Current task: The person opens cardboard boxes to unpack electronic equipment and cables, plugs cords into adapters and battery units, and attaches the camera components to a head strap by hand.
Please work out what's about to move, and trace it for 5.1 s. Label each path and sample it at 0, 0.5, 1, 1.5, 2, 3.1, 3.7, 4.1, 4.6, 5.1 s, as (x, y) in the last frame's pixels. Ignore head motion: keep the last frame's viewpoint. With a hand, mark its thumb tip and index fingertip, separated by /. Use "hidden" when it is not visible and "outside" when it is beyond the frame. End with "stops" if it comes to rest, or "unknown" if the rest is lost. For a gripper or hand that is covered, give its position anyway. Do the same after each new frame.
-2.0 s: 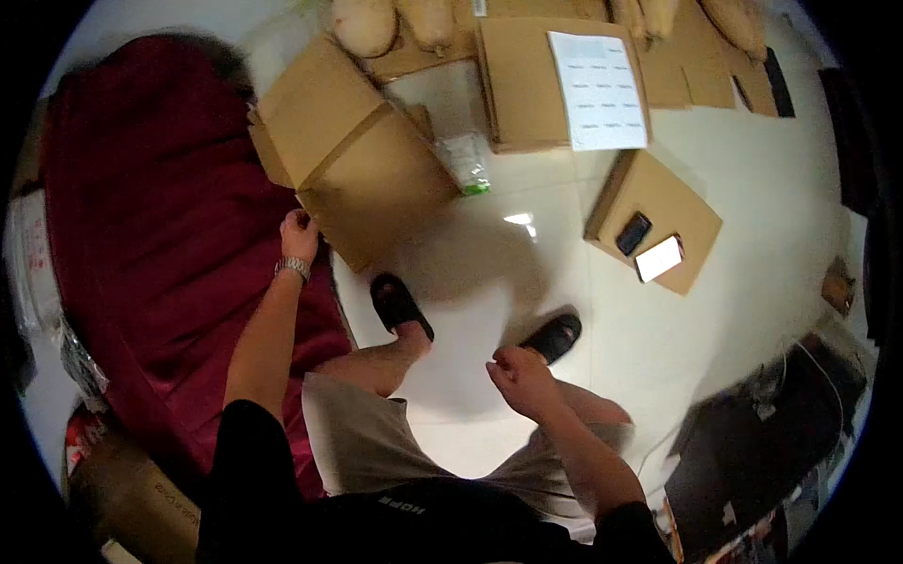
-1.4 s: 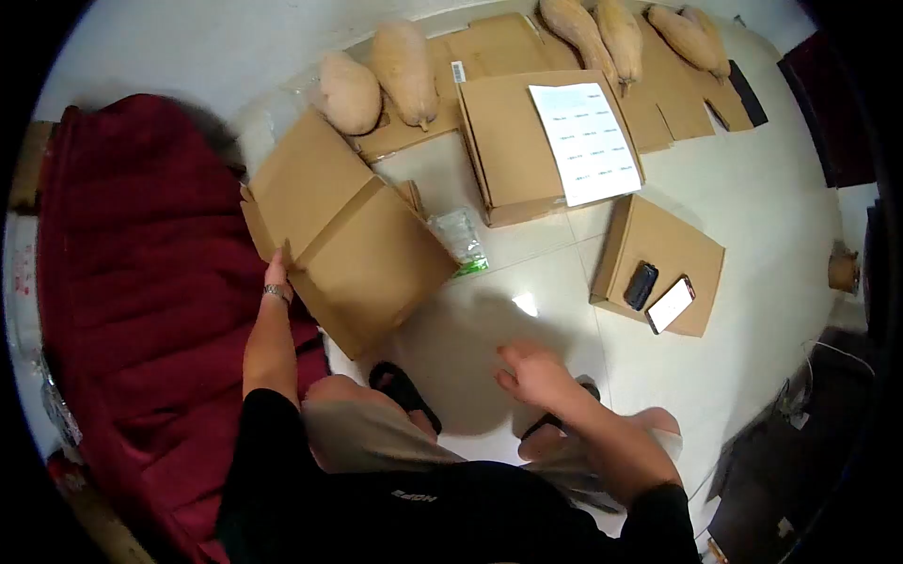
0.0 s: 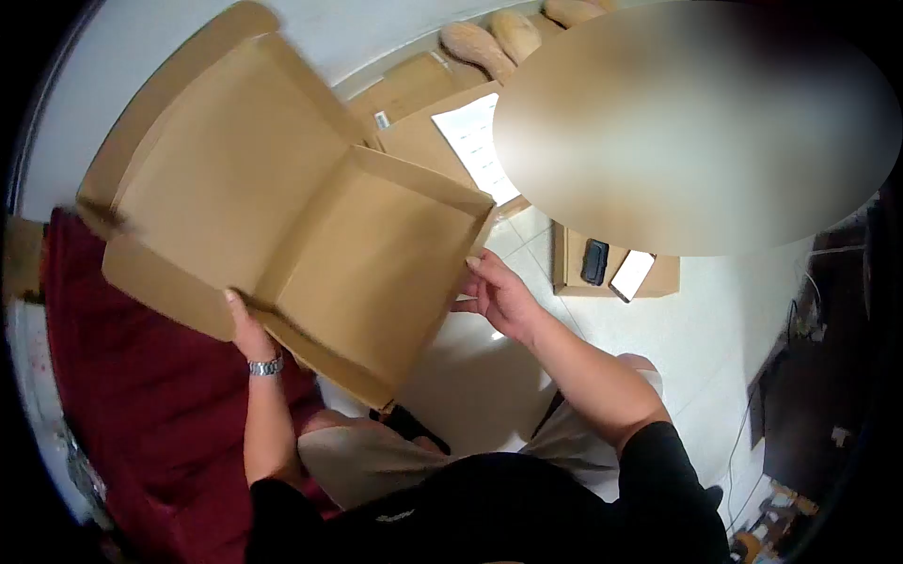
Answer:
empty cardboard box: (310, 226) (397, 284) (331, 242) (407, 175) (645, 159) (609, 162) stops
cardboard box with black foam insert: hidden (322, 321) (322, 321) (322, 321) (322, 321) (322, 321) (320, 311) (325, 331) (282, 320) (296, 308)
left hand: (231, 295)/(242, 281) (316, 353)/(302, 322) (317, 304)/(322, 293) (348, 303)/(322, 270) (533, 342)/(544, 277) (311, 377)/(307, 377) (309, 371)/(310, 369) (306, 394)/(303, 396) (246, 341)/(238, 335) (297, 308)/(276, 294)
right hand: (474, 256)/(460, 253) (491, 237)/(463, 242) (502, 246)/(491, 241) (608, 208)/(580, 204) (679, 201)/(660, 191) (648, 192)/(643, 195) (372, 341)/(397, 323) (381, 350)/(408, 334) (344, 302)/(358, 305) (432, 391)/(441, 372)

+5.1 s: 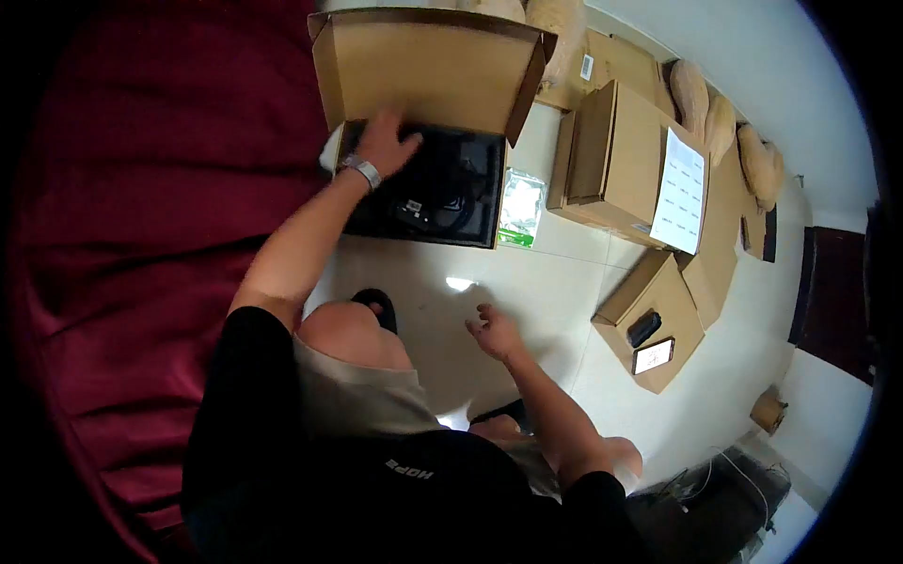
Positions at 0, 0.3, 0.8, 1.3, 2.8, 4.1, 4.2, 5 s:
cardboard box with black foam insert: (423, 141) (431, 120) stops
black cap with mounted camera: (437, 188) (437, 188) (437, 165) (462, 144) (666, 325) (708, 339) (716, 343) (735, 366)
small gray electronic unit with cables: hidden hidden hidden hidden (438, 186) (508, 196) (532, 228) (509, 317)
left hand: (418, 140)/(404, 107) (422, 213)/(428, 182) (423, 167)/(412, 160) (438, 138)/(426, 142) (417, 179)/(427, 161) (475, 231)/(508, 160) (505, 261)/(547, 195) (485, 324)/(523, 306)
right hand: (470, 322)/(482, 308) (471, 339)/(482, 326) (486, 322)/(493, 314) (494, 247)/(504, 216) (656, 368)/(696, 345) (692, 369)/(712, 354) (686, 374)/(713, 356) (741, 390)/(753, 369)

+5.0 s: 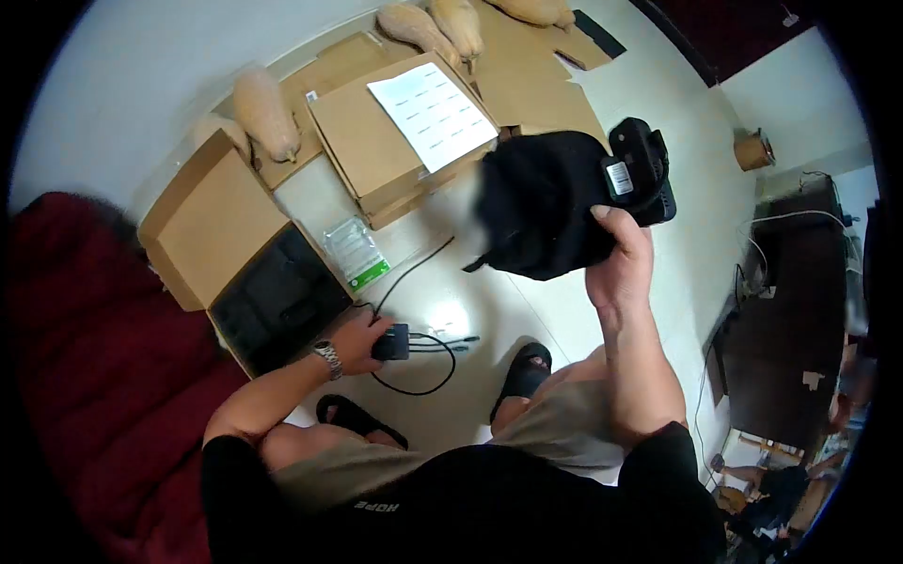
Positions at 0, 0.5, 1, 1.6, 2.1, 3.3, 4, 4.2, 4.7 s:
black cap with mounted camera: (564, 200) (574, 191) (564, 205) (551, 217) (552, 222) (542, 218) stops
small gray electronic unit with cables: (391, 341) (401, 317) (400, 325) (402, 324) (400, 322) (407, 317) (410, 309) stops
left hand: (379, 362)/(393, 325) (396, 335)/(404, 298) (391, 344)/(400, 307) (395, 345)/(401, 307) (391, 344)/(394, 302) (398, 326)/(401, 294) (390, 311)/(386, 282) (389, 313)/(383, 282) (387, 314)/(385, 298)
right hand: (600, 212)/(603, 174) (623, 230)/(620, 173) (616, 249)/(598, 170) (610, 245)/(582, 181) (613, 246)/(583, 190) (596, 245)/(572, 195) (596, 217)/(584, 189) (594, 216)/(583, 188) (589, 221)/(578, 201)

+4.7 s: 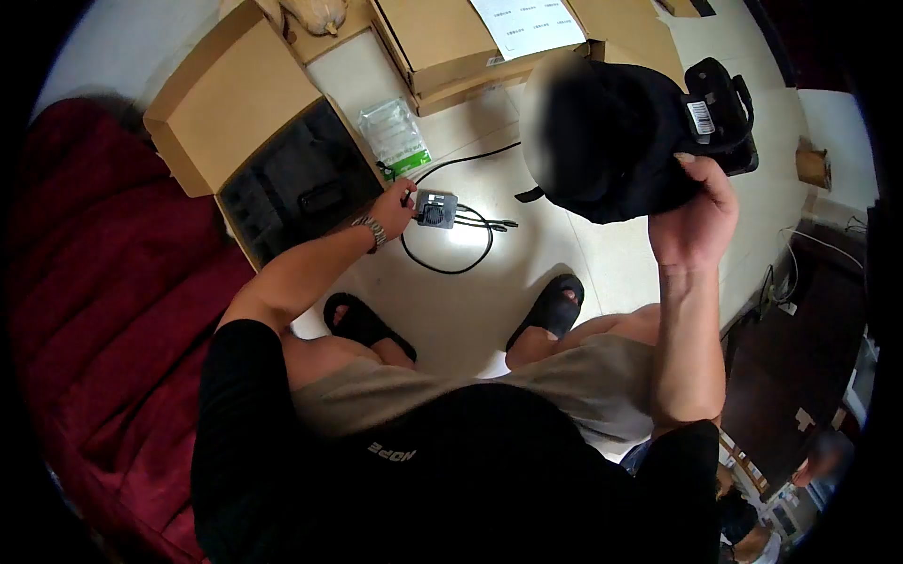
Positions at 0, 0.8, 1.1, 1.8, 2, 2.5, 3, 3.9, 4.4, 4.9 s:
black cap with mounted camera: (626, 138) (620, 126) (632, 138) (616, 136) (610, 135) (610, 134) (605, 138) stops
left hand: (415, 212)/(416, 194) (418, 200)/(418, 182) (403, 185)/(402, 178) (428, 226)/(421, 223) (428, 222)/(421, 218) (423, 222)/(421, 222) (424, 218)/(422, 216) (417, 219)/(418, 214) stops
right hand: (688, 162)/(680, 134) (668, 160)/(649, 101) (671, 159)/(671, 116) (664, 154)/(655, 105) (657, 157)/(651, 106) (659, 161)/(658, 106) (658, 166)/(651, 113) (655, 165)/(650, 111) (655, 166)/(648, 109) (638, 163)/(631, 107)

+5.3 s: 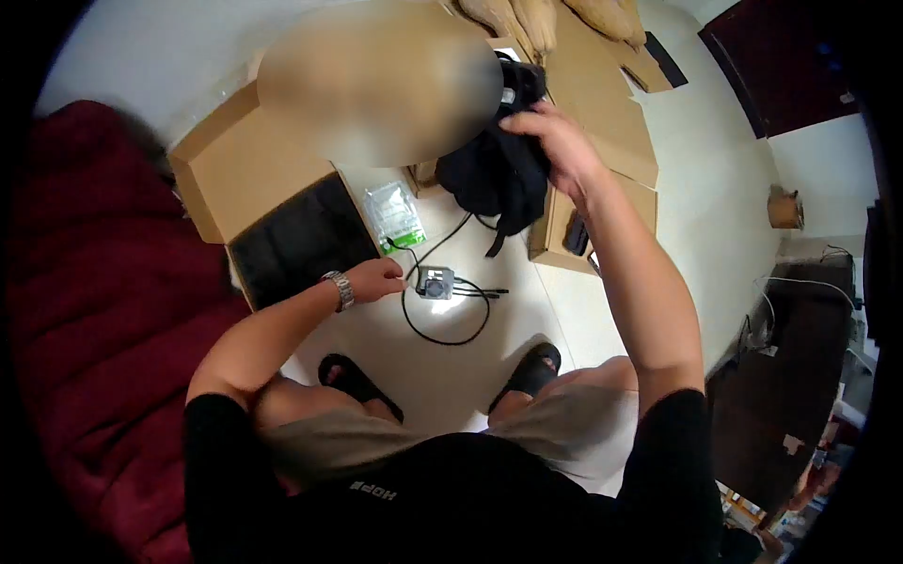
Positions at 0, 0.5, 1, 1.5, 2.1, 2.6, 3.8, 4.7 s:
black cap with mounted camera: (497, 162) (468, 130) (498, 143) stops
left hand: (404, 287)/(397, 286) (330, 397)/(322, 363) (336, 430)/(333, 411) outside (803, 312)/(787, 287) (837, 182)/(829, 173) (837, 121)/(835, 119) unknown
right hand: (509, 123)/(504, 115) (482, 101)/(502, 110) (653, 312)/(650, 313) outside (711, 561)/(697, 561) (813, 449)/(799, 454) unknown

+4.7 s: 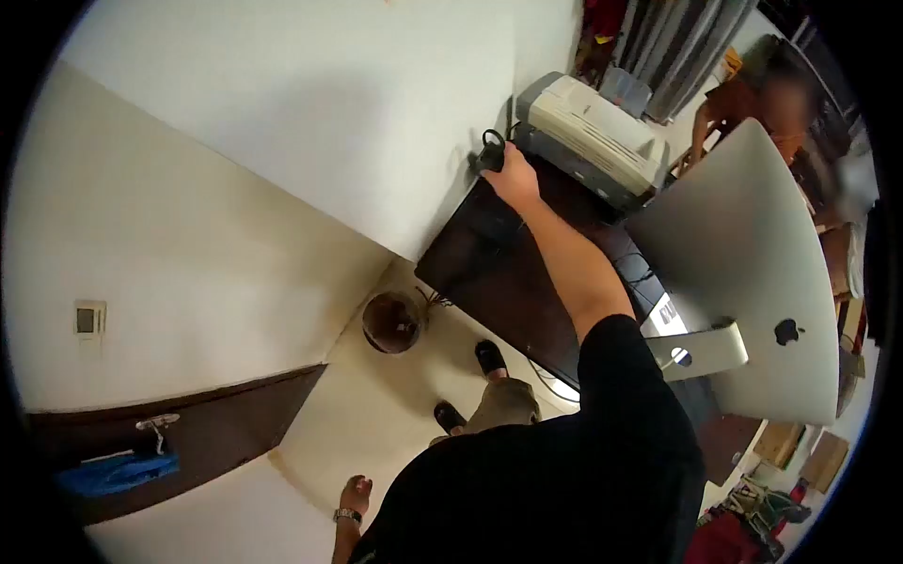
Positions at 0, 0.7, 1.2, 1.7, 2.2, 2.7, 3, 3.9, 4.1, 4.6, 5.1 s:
black power bank with loop strap: (492, 157) (483, 518) outside outside outside hidden hidden hidden hidden outside outside
left hand: (372, 482)/(363, 477) (476, 530)/(487, 514) outside outside outside outside outside unknown
right hand: (485, 173)/(506, 146) (472, 539)/(489, 515) outside outside outside outside outside unknown

